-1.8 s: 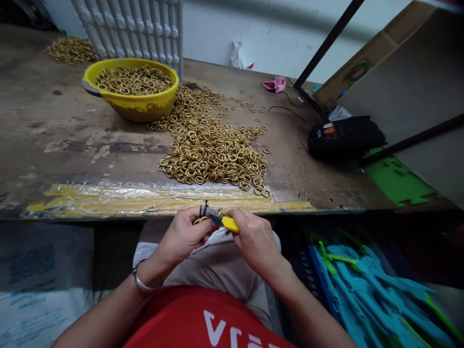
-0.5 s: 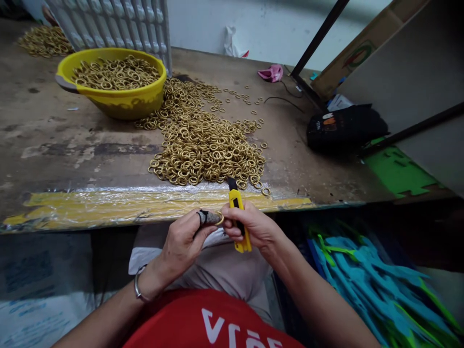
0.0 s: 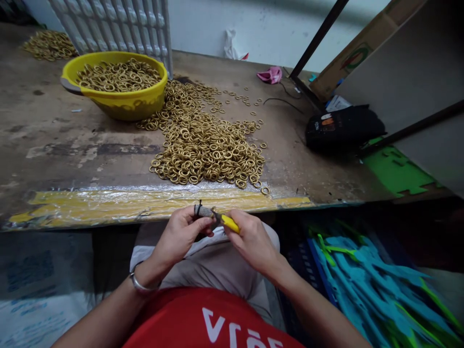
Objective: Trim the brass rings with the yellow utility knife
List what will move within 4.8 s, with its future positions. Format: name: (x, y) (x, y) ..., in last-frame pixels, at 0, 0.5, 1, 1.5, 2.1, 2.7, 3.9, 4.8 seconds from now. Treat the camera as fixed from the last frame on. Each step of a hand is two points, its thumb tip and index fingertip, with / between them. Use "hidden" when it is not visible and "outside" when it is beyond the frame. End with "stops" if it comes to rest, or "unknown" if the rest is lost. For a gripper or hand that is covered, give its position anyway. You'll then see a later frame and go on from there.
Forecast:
yellow utility knife: (228, 222) (227, 224) (268, 189) (242, 209) (229, 228) (251, 194) (225, 219) (236, 202)
brass ring: (265, 190) (265, 190) (246, 202) (220, 219) (221, 221) (213, 222) hidden hidden
left hand: (213, 220)/(214, 223) (216, 223)/(216, 227) (213, 215)/(209, 215) (217, 216)/(219, 223) (217, 226)/(216, 231) (214, 220)/(212, 231) (216, 210)/(214, 221) (209, 219)/(210, 221)
right hand: (226, 224)/(226, 229) (235, 219)/(229, 222) (265, 191)/(268, 196) (226, 214)/(231, 225) (237, 230)/(227, 227) (253, 196)/(253, 198) (233, 221)/(223, 217) (217, 214)/(215, 216)

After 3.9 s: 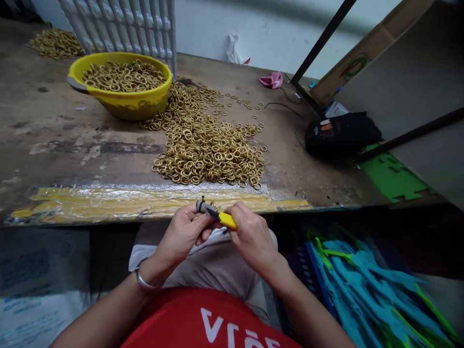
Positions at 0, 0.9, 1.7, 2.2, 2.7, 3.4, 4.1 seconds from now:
yellow utility knife: (225, 219) (238, 202) (249, 208) (230, 222) (254, 197) (247, 190) (229, 220)
bunch of brass rings: hidden hidden hidden hidden (216, 226) (203, 219) (200, 214)
brass ring: hidden hidden hidden hidden hidden (225, 197) (217, 210)
left hand: (218, 210)/(216, 220) (212, 218)/(212, 220) (218, 216)/(222, 223) (219, 219)/(217, 224) (214, 227)/(216, 227) (216, 206)/(215, 215) (218, 213)/(214, 223)
right hand: (233, 221)/(224, 217) (219, 214)/(217, 215) (225, 214)/(228, 217) (234, 219)/(229, 222) (254, 198)/(252, 200) (230, 192)/(234, 200) (229, 220)/(223, 218)

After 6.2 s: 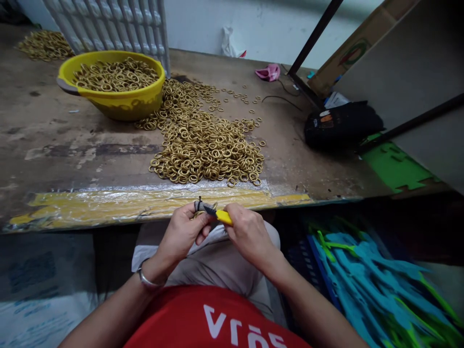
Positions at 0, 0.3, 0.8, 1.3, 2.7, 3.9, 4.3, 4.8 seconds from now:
yellow utility knife: (223, 217) (226, 215) (231, 178) (229, 193) (243, 187) (234, 210) (239, 209) (227, 221)
bunch of brass rings: (198, 215) (196, 218) (193, 224) (197, 212) (185, 232) hidden hidden hidden
left hand: (214, 212)/(210, 220) (215, 215)/(211, 223) (204, 207)/(205, 212) (214, 210)/(209, 205) (197, 231)/(193, 236) (213, 213)/(213, 216) (219, 218)/(220, 218) (220, 220)/(219, 222)
right hand: (231, 220)/(225, 219) (241, 211)/(235, 211) (234, 181)/(234, 182) (212, 197)/(217, 197) (243, 189)/(242, 190) (215, 210)/(216, 219) (221, 213)/(219, 218) (237, 223)/(225, 217)

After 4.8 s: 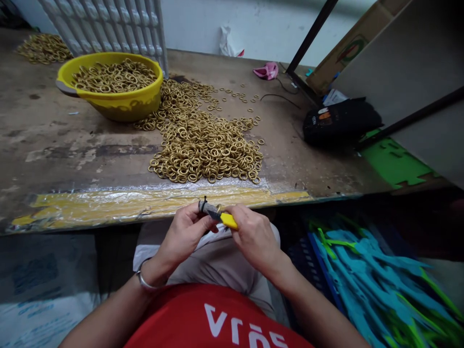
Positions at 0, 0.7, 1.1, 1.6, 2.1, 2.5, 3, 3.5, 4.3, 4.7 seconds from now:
yellow utility knife: (227, 219) (240, 177) (249, 182) (240, 204) (232, 212) (251, 175) (244, 199) (245, 218) (234, 220) (233, 220)
brass ring: hidden hidden (228, 189) (221, 205) (223, 203) hidden hidden hidden hidden hidden
brass ring: hidden hidden hidden hidden hidden hidden (224, 203) (222, 217) (228, 213) (227, 212)
left hand: (219, 217)/(218, 220) (220, 209)/(217, 212) (216, 194)/(219, 203) (223, 206)/(222, 213) (223, 213)/(217, 220) (224, 206)/(218, 214) (223, 201)/(220, 205) (224, 220)/(224, 224) (225, 217)/(222, 222) (224, 217)/(224, 217)
right hand: (237, 221)/(225, 216) (241, 180)/(244, 181) (233, 185)/(235, 193) (228, 203)/(225, 208) (245, 203)/(238, 204) (253, 178)/(255, 180) (228, 200)/(232, 210) (228, 217)/(224, 218) (244, 221)/(235, 218) (238, 217)/(231, 217)

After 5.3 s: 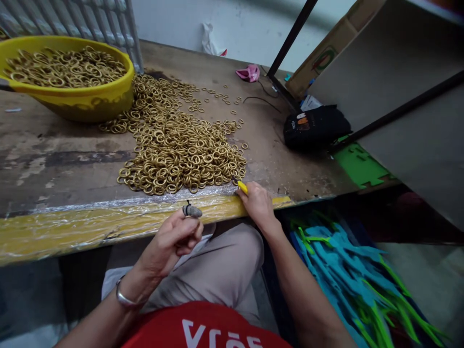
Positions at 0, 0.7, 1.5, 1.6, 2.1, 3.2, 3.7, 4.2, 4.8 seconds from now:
yellow utility knife: (242, 188) (223, 216) (245, 199) (246, 189) (241, 187) (213, 235) (238, 195) (241, 183) (228, 218)
bunch of brass rings: hidden (182, 232) (178, 241) (182, 234) (180, 234) (180, 242) (178, 242) (177, 243) (175, 263)
brass ring: (225, 203) (201, 223) (199, 235) hidden hidden hidden hidden hidden hidden
brass ring: hidden hidden hidden hidden (227, 190) (203, 229) hidden hidden hidden
left hand: (197, 220)/(198, 223) (202, 230)/(200, 232) (200, 237)/(192, 244) (203, 232)/(197, 239) (192, 212)/(195, 222) (198, 241)/(194, 248) (195, 238)/(191, 248) (194, 218)/(197, 230) (197, 237)/(204, 242)
right hand: (241, 190)/(243, 193) (204, 214)/(213, 227) (246, 204)/(245, 207) (243, 191)/(245, 195) (226, 188)/(229, 196) (222, 234)/(210, 233) (240, 197)/(239, 200) (234, 187)/(236, 193) (205, 224)/(207, 233)

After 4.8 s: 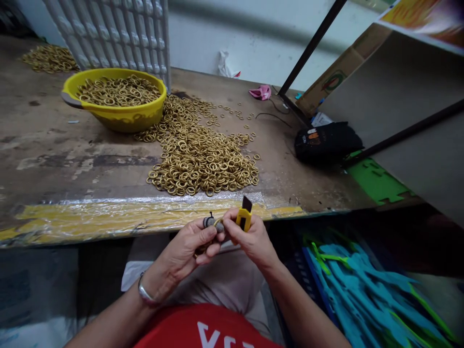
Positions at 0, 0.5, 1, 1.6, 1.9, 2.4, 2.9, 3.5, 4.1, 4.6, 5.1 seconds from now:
yellow utility knife: (244, 217) (231, 231) (258, 182) (254, 200) (244, 217) (244, 227) (228, 228) (252, 201) (242, 215) (241, 217) hidden
bunch of brass rings: (201, 248) (205, 233) (203, 236) (201, 239) (198, 250) (202, 256) (204, 226) (202, 219) (196, 234) (203, 242) (204, 245)
brass ring: (219, 224) (222, 224) (217, 235) hidden hidden hidden hidden hidden hidden hidden hidden
brass ring: hidden hidden hidden (230, 206) (220, 228) (222, 231) (220, 219) (213, 214) hidden hidden hidden
left hand: (220, 228)/(223, 235) (224, 232)/(216, 239) (217, 236)/(210, 246) (217, 217)/(217, 232) (216, 224)/(220, 231) (220, 228)/(219, 233) (221, 222)/(213, 226) (211, 211)/(204, 215) (208, 212)/(212, 218) (218, 219)/(220, 220) (221, 224)/(220, 229)
right hand: (225, 220)/(225, 229) (237, 228)/(228, 227) (258, 186)/(258, 187) (237, 202)/(236, 207) (224, 223)/(224, 228) (227, 226)/(222, 223) (242, 229)/(226, 217) (245, 202)/(245, 208) (221, 221)/(217, 219) (222, 225)/(217, 229) unknown

